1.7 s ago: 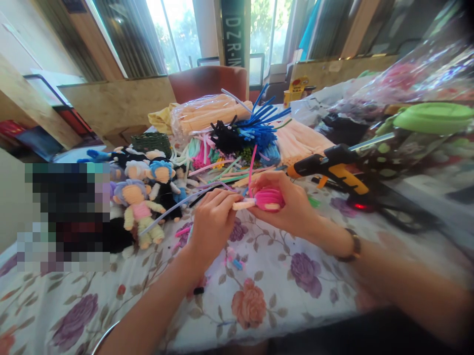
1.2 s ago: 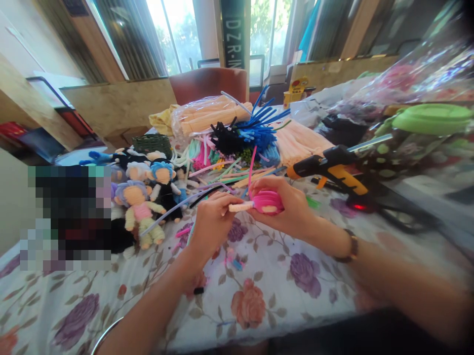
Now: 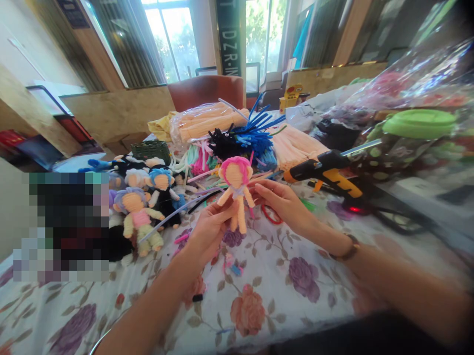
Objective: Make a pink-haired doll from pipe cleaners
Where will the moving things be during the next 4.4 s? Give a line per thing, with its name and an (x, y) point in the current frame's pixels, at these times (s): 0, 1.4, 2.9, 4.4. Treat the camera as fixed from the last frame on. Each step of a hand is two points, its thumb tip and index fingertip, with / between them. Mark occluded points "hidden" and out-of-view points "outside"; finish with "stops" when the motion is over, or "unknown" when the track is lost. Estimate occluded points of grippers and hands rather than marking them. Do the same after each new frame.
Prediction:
pink-haired pipe cleaner doll: (238, 191) (232, 200) (246, 208) (239, 206)
left hand: (244, 204)/(239, 198) (227, 193)/(220, 187) (238, 207)/(230, 189) (244, 209)/(243, 201)
right hand: (254, 188)/(246, 190) (247, 204)/(239, 207) (251, 215)/(262, 224) (245, 206)/(251, 222)

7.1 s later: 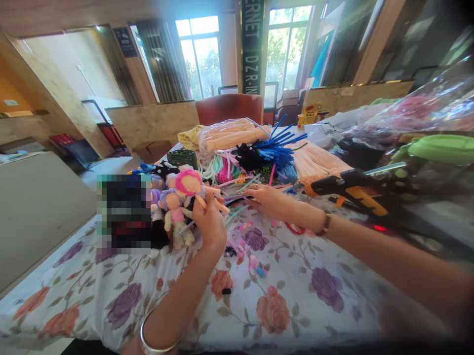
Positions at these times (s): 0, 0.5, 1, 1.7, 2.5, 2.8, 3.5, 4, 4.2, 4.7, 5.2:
pink-haired pipe cleaner doll: (198, 190) (216, 188) (240, 192) (257, 198) (241, 190) (238, 189) (248, 193) (256, 197) (259, 198) (255, 193) (245, 189)
lavender pipe cleaner: hidden hidden (266, 168) (272, 195) (268, 190) (267, 188) (273, 188) (274, 196) (271, 200) (270, 201) (267, 205)
left hand: (210, 189)/(214, 191) (227, 186)/(231, 192) (249, 194)/(250, 200) (254, 195)/(264, 207) (252, 193)/(253, 202) (247, 192)/(247, 199) (257, 197)/(259, 194) (263, 203)/(267, 199) (266, 209)/(267, 203) (268, 207)/(263, 206) (264, 204)/(254, 201)

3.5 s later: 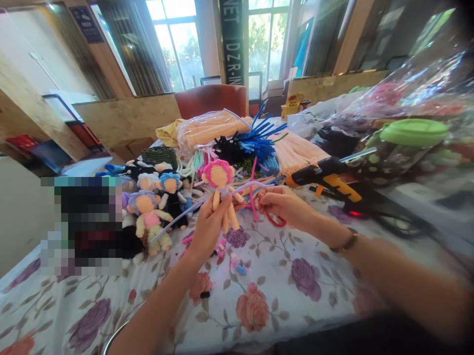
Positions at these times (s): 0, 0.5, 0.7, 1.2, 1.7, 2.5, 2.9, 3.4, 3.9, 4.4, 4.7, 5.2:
pink-haired pipe cleaner doll: (223, 191) (232, 195) (236, 196) (231, 191) (221, 188) (219, 187) (221, 189) (222, 189) (233, 188) (236, 189) (233, 188) (227, 188)
lavender pipe cleaner: (249, 184) (249, 193) (249, 197) (248, 198) (245, 202) (246, 201) (248, 198) (250, 187) (244, 207) (256, 228) (261, 228) (256, 206)
left hand: (232, 195)/(236, 191) (240, 201)/(244, 196) (243, 206)/(245, 200) (244, 204)/(240, 203) (240, 202)/(232, 199) (236, 201)/(226, 197) (237, 199)/(229, 199) (236, 195)/(236, 196) (246, 206)/(235, 188) (247, 208)/(234, 184) (244, 203)/(232, 185) (242, 197)/(240, 187)
right hand: (257, 201)/(259, 204) (253, 198)/(249, 194) (253, 197)/(248, 197) (256, 197)/(253, 202) (256, 202)/(249, 204) (263, 194)/(253, 198) (263, 192)/(254, 197) (257, 190)/(257, 196) (237, 210)/(237, 208) (241, 210)/(243, 212) (245, 204)/(245, 209) (253, 196)/(245, 199)

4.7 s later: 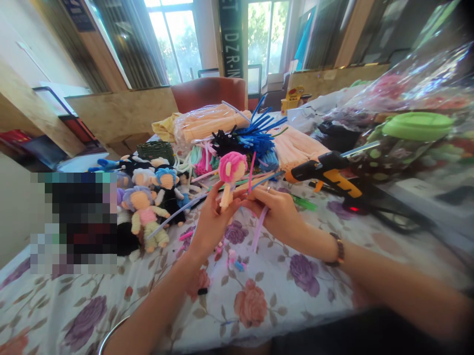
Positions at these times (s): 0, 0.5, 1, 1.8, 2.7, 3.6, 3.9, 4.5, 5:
pink-haired pipe cleaner doll: (231, 183) (224, 184) (230, 185) (236, 191) (237, 194) (236, 196) (240, 200) (248, 209) (259, 227)
lavender pipe cleaner: (260, 225) (254, 202) (258, 198) (270, 184) (273, 185) (247, 190) (250, 197) (253, 190) (259, 207)
left hand: (242, 199)/(230, 181) (240, 192)/(238, 182) (239, 192)/(244, 189) (242, 200)/(242, 204) (235, 193)/(241, 202) (234, 193)/(238, 204) (235, 197)/(238, 211) (240, 201)/(239, 221) (250, 210)/(244, 237)
right hand: (243, 200)/(243, 206) (251, 192)/(243, 195) (252, 192)/(246, 196) (256, 180)/(252, 168) (257, 181)/(255, 167) (259, 186)/(252, 186) (261, 186)/(256, 191) (267, 180)/(264, 184) (262, 188)/(260, 196)

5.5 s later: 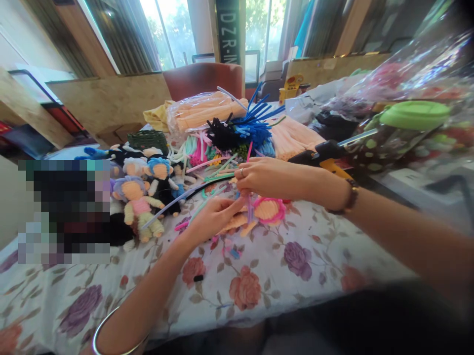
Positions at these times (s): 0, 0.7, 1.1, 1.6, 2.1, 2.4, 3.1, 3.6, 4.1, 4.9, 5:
pink-haired pipe cleaner doll: (254, 214) (250, 201) (249, 197) (249, 194) (248, 199) (242, 199) (225, 185) (224, 184) (235, 191) (243, 186) (241, 184)
lavender pipe cleaner: (250, 206) (244, 199) (243, 189) (242, 188) (241, 190) (236, 173) (208, 160) (207, 160) (224, 174) (237, 186) (236, 187)
left hand: (249, 200)/(244, 225) (252, 213)/(244, 216) (251, 210)/(248, 209) (251, 212)/(248, 205) (250, 213)/(244, 213) (244, 210)/(243, 212) (234, 193)/(232, 193) (234, 193)/(231, 192) (241, 200)/(237, 200) (245, 203)/(238, 200) (245, 203)/(235, 200)
right hand: (245, 186)/(247, 196) (234, 187)/(244, 189) (239, 181)/(239, 183) (235, 177)/(235, 179) (226, 174)/(232, 187) (229, 127)/(238, 149) (245, 166)/(252, 174) (251, 182)/(247, 170) (229, 166)/(216, 170) (240, 177)/(243, 182) (241, 184)/(245, 184)

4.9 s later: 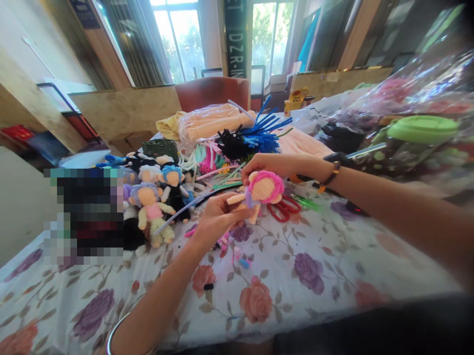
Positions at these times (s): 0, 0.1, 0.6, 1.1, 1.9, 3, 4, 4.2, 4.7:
pink-haired pipe cleaner doll: (255, 194) (254, 193) (242, 188) (234, 184) (237, 187) (245, 190) stops
lavender pipe cleaner: (248, 194) (247, 195) (240, 191) (246, 184) (245, 190) (251, 192) (258, 194) (260, 193) (261, 191)
left hand: (257, 212)/(249, 208) (257, 211)/(247, 208) (248, 201)/(238, 196) (240, 195)/(235, 195) (246, 195)/(234, 188) (253, 201)/(239, 192) (242, 190)/(238, 187) (245, 191)/(238, 189) (243, 190)/(235, 193)
right hand: (251, 185)/(254, 191) (252, 193)/(256, 192) (244, 193)/(257, 197) (248, 188)/(250, 197) (250, 183)/(255, 202) (251, 192)/(254, 203) (248, 195)/(248, 197) stops

